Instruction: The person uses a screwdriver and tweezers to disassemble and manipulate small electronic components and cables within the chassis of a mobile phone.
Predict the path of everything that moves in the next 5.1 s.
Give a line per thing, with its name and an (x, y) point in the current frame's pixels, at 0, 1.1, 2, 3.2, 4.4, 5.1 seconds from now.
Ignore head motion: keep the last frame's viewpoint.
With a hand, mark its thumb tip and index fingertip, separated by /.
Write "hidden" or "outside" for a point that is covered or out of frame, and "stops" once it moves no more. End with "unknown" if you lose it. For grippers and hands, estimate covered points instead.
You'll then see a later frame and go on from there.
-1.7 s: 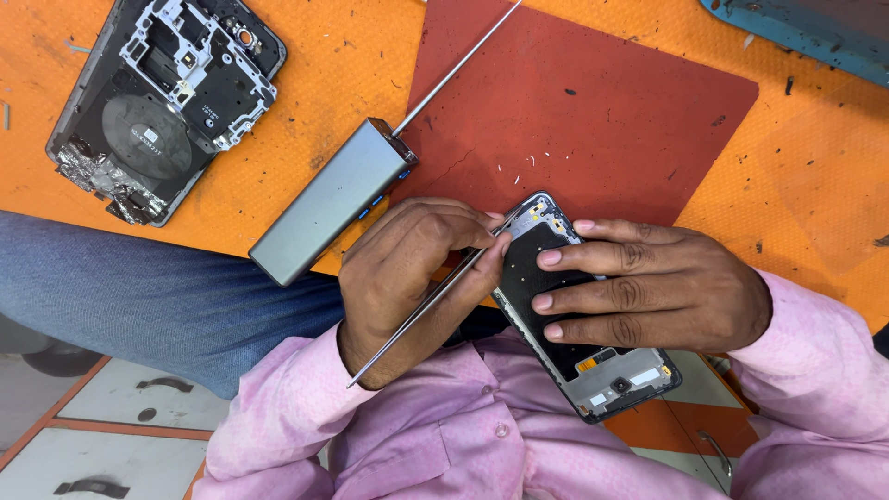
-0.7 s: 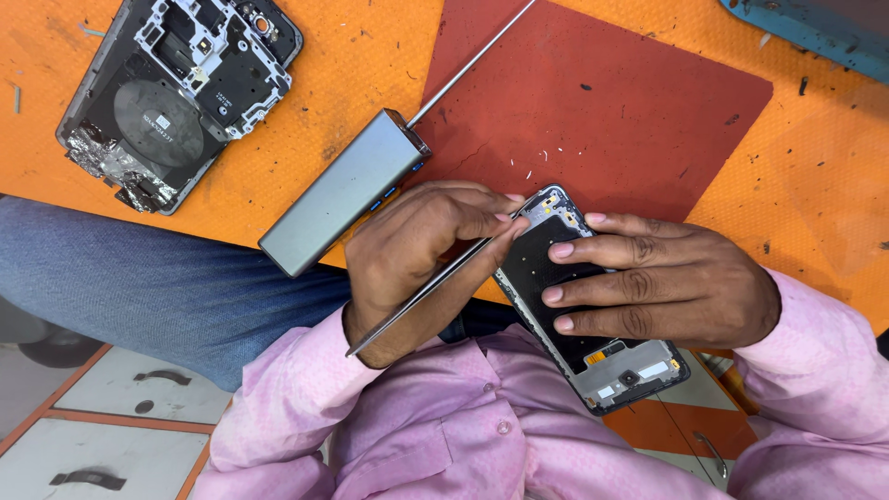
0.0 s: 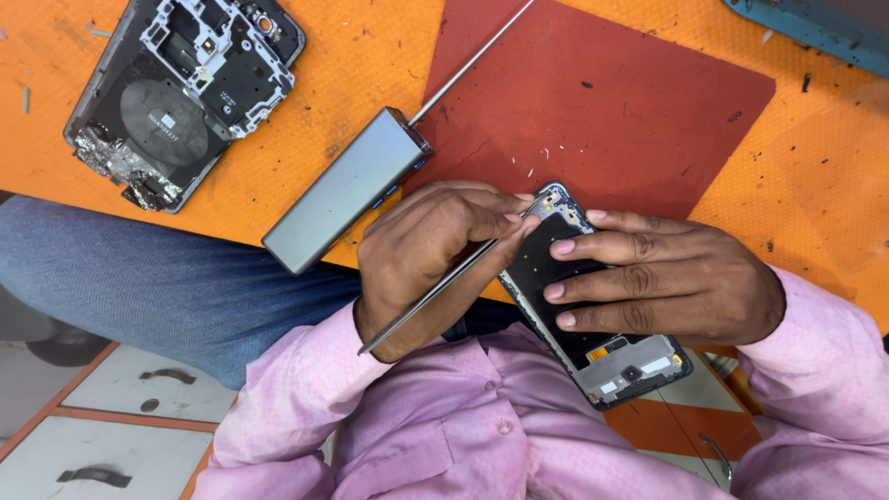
metal tweezers: (444, 281) (451, 271) (447, 263) (458, 263) (445, 312) (448, 279)
left hand: (520, 228)/(498, 229) (527, 217)/(510, 212) (531, 219)/(513, 213) (547, 213)/(524, 209) (506, 239)/(499, 223) (519, 222)/(500, 222)

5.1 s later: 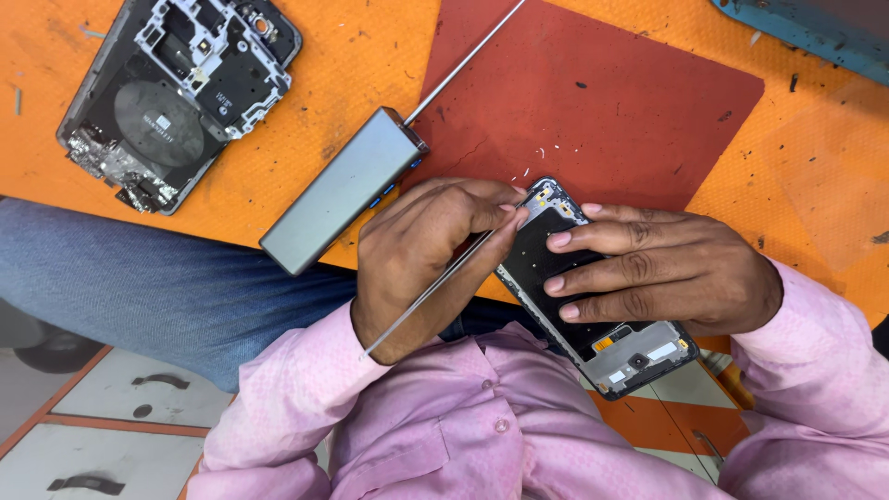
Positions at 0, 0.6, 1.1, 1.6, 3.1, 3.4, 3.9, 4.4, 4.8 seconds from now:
metal tweezers: (446, 276) (442, 268) (450, 257) (451, 255) (459, 285) (440, 304) (432, 272) (444, 266) (436, 273)
left hand: (516, 220)/(497, 219) (517, 218)/(502, 214) (524, 216)/(511, 208) (532, 212)/(510, 209) (506, 212)/(514, 171) (479, 238)/(479, 214) (509, 216)/(488, 217) (513, 216)/(501, 212) (507, 223)/(499, 218)

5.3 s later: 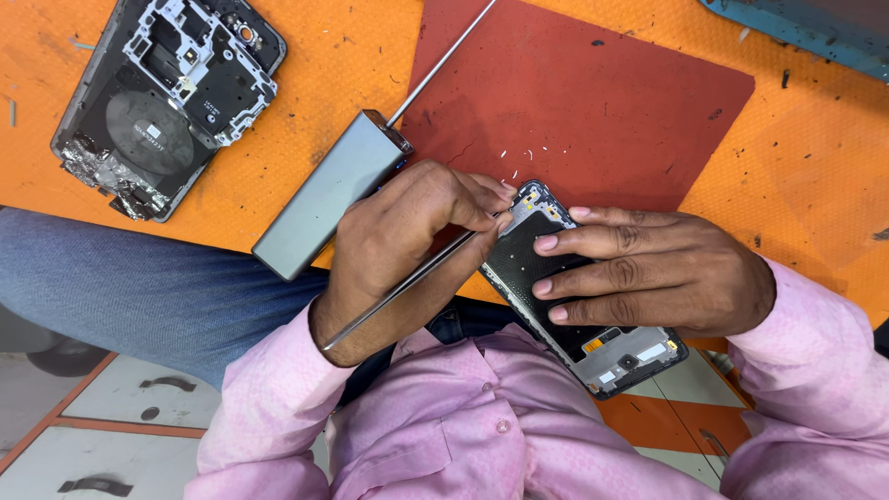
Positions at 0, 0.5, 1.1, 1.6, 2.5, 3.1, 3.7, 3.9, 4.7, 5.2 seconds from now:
metal tweezers: (421, 272) (419, 270) (422, 265) (434, 272) (423, 269) (440, 290) (444, 278) (450, 279) (454, 254) (413, 303)
left hand: (502, 225)/(479, 219) (502, 219)/(476, 218) (499, 215)/(477, 216) (500, 225)/(483, 218) (505, 216)/(479, 214) (505, 212)/(490, 213) (521, 216)/(502, 212) (517, 214)/(498, 212) (504, 235)/(584, 177) (494, 278)/(498, 150)
right hand: (601, 326)/(556, 310) (602, 326)/(556, 310) (602, 325)/(555, 306) (606, 321)/(559, 306) (608, 323)/(559, 310) (604, 322)/(556, 307) (604, 322)/(555, 309) (603, 322)/(558, 308) (597, 317)/(561, 320) (597, 327)/(562, 328)

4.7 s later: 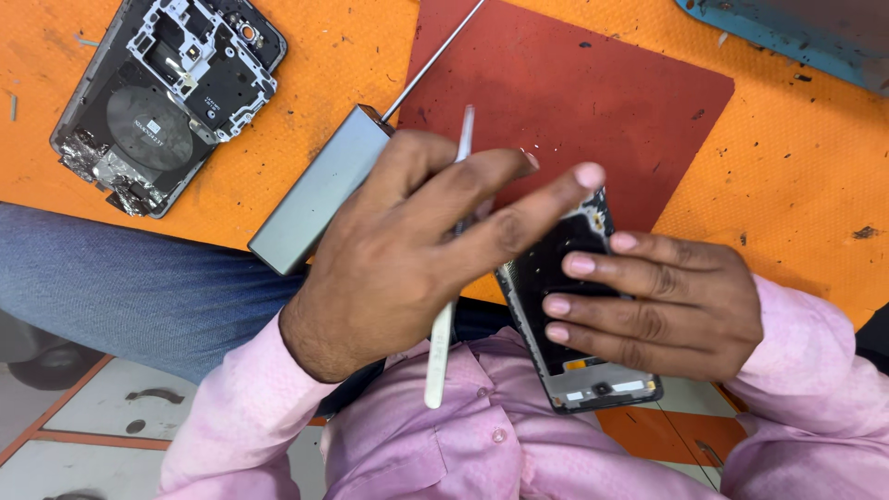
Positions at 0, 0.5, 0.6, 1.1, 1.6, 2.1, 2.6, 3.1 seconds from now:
metal tweezers: (451, 258) (413, 306) (413, 317) (386, 355) (416, 294) (419, 296) (409, 278) (415, 274)
phone chassis with black centre and orange flex cable: (576, 300) (568, 301) (568, 297) (559, 279) (566, 275) (568, 268) stops
left hand: (500, 238)/(578, 182) (492, 280)/(495, 156) (497, 296)/(483, 167) (419, 296)/(424, 264) (499, 237)/(485, 209) (468, 239)/(462, 218) (479, 230)/(463, 216) (489, 225)/(470, 220)
right hand: (591, 319)/(556, 322) (591, 329)/(557, 330) (593, 331)/(555, 322) (575, 296)/(541, 277) (578, 291)/(540, 275) (588, 291)/(546, 274) (594, 292)/(549, 275) (596, 296)/(548, 277)

